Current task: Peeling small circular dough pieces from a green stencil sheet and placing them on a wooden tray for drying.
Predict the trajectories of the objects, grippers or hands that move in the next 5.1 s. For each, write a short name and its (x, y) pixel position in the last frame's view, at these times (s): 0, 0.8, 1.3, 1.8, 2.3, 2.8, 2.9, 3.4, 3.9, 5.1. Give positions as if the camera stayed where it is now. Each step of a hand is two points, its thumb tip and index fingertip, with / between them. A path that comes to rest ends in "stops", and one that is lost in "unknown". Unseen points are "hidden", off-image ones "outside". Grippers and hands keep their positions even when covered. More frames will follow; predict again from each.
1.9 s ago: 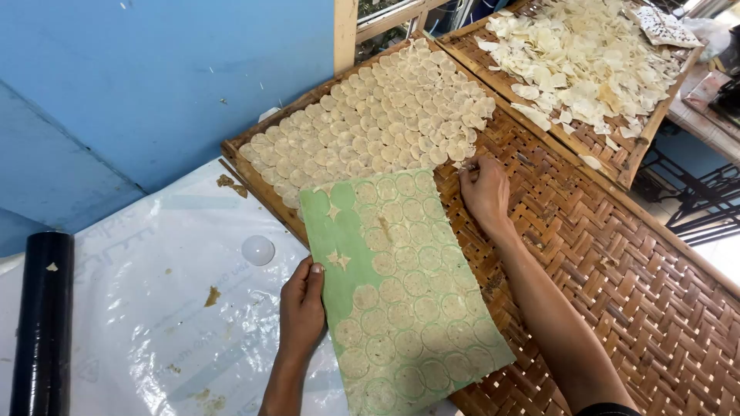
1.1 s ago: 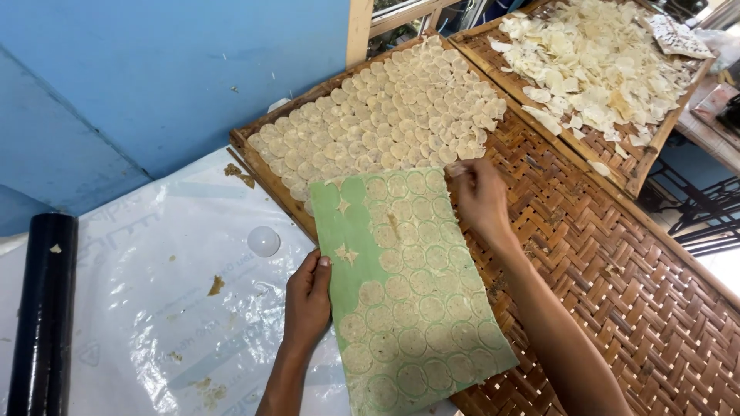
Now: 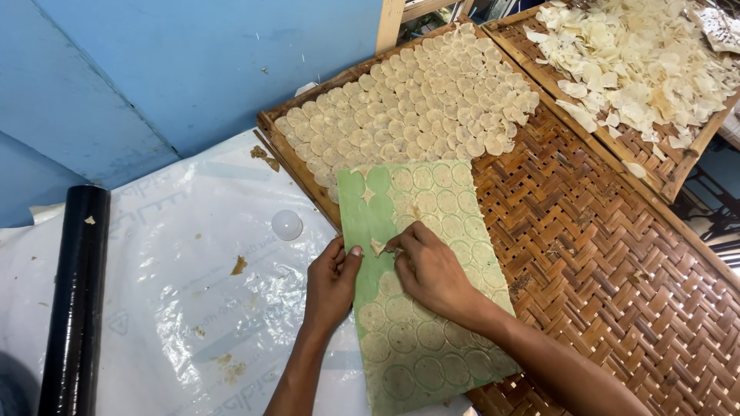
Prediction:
green stencil sheet with dough circles: (424, 285) (431, 288) (431, 288) (432, 289) (436, 288) (437, 284) (435, 281) (435, 270) (437, 262) (439, 269)
small round dough piece: (402, 179) (402, 179) (402, 179) (408, 184) (412, 184) (461, 167) (485, 164) (543, 127) (555, 102) (568, 99)
right hand: (404, 257)/(392, 251) (425, 215)/(420, 200) (423, 196)/(419, 177) (418, 193)/(416, 178) (414, 192)/(416, 184) (467, 168)/(467, 161) (490, 164)/(490, 160) (549, 128)/(551, 124) (560, 104)/(567, 100) (447, 183)/(443, 169)

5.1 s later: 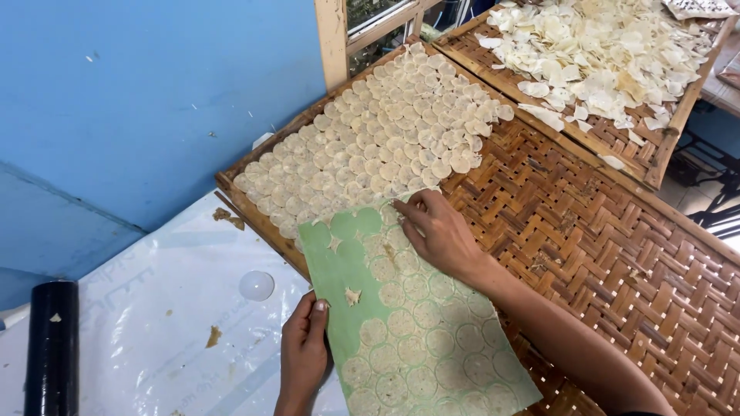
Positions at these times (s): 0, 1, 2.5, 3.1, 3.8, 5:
small round dough piece: (391, 215) (394, 216) (503, 121) (500, 120) (495, 130) (496, 113)
right hand: (403, 219)/(396, 204) (398, 223)/(397, 217) (504, 118)/(512, 110) (508, 115)/(516, 103) (486, 137)/(493, 135) (502, 116)/(506, 96)

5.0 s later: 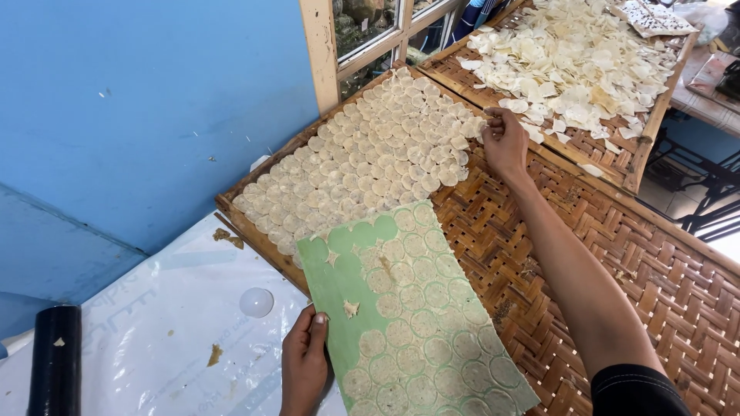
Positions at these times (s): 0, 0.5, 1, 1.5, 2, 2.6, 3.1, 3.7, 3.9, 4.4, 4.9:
right hand: (486, 131)/(489, 112) (481, 143)/(482, 133) (479, 143)/(479, 134) (451, 190)/(450, 168) (389, 264)/(374, 246) (383, 259)/(376, 237) (392, 250)/(386, 238) (388, 250)/(386, 241) (398, 244)/(393, 232) (413, 250)/(396, 238) (393, 246)/(407, 235)

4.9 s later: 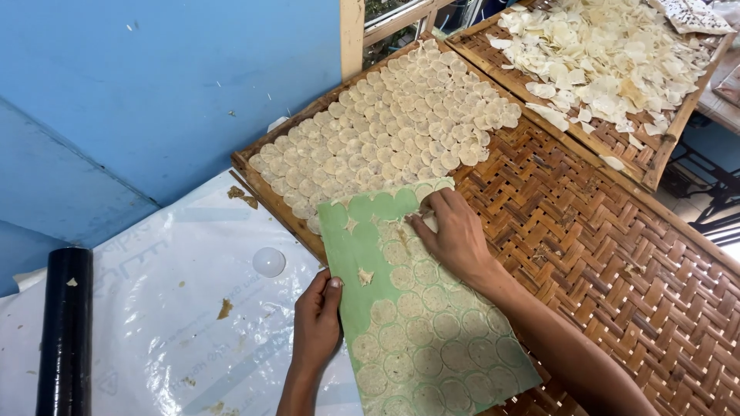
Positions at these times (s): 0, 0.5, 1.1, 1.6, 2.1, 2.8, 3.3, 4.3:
small round dough piece: (411, 224) (411, 224) (411, 224) (411, 224) (411, 224) (411, 224) (414, 227) (497, 133)
right hand: (410, 218)/(425, 208) (427, 216)/(422, 207) (429, 216)/(430, 202) (442, 218)/(423, 200) (440, 236)/(434, 229) (427, 228)/(413, 207) (420, 233)/(418, 221) (500, 133)/(504, 130)

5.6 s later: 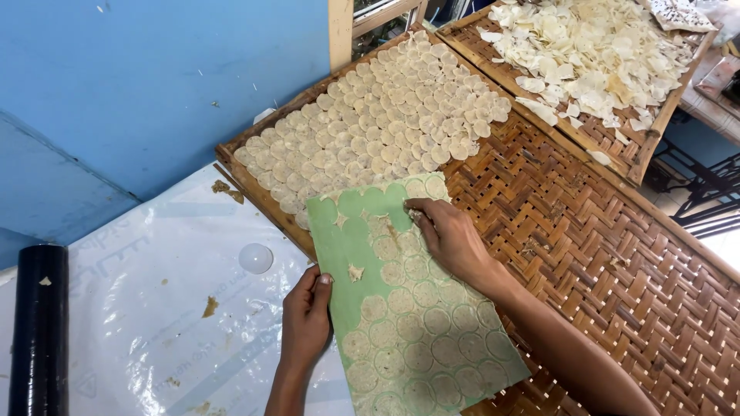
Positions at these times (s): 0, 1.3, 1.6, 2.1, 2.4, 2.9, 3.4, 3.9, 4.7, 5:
small round dough piece: (386, 247) (386, 247) (386, 247) (386, 247) (386, 247) (386, 247) (386, 247) (389, 252) (404, 235) (409, 235)
right hand: (420, 219)/(410, 204) (446, 247)/(436, 223) (449, 254)/(440, 230) (451, 267)/(440, 245) (427, 258)/(424, 235) (397, 262)/(392, 239) (396, 256)/(391, 239) (400, 261)/(396, 248) (417, 234)/(416, 227) (421, 231)/(422, 213)

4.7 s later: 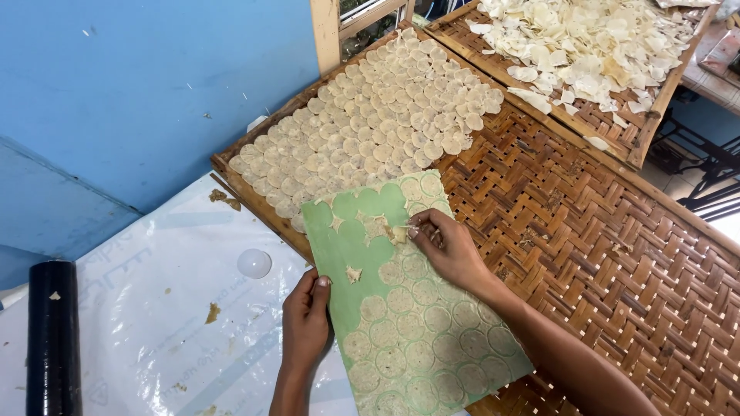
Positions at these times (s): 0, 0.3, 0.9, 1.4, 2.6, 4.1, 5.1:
small round dough piece: (399, 235) (403, 235) (408, 229) (404, 236) (467, 166) hidden hidden
right hand: (411, 234)/(410, 227) (415, 230)/(415, 212) (427, 227)/(414, 217) (418, 236)/(416, 225) (476, 162)/(478, 160) (418, 245)/(406, 226) (422, 236)/(413, 209)

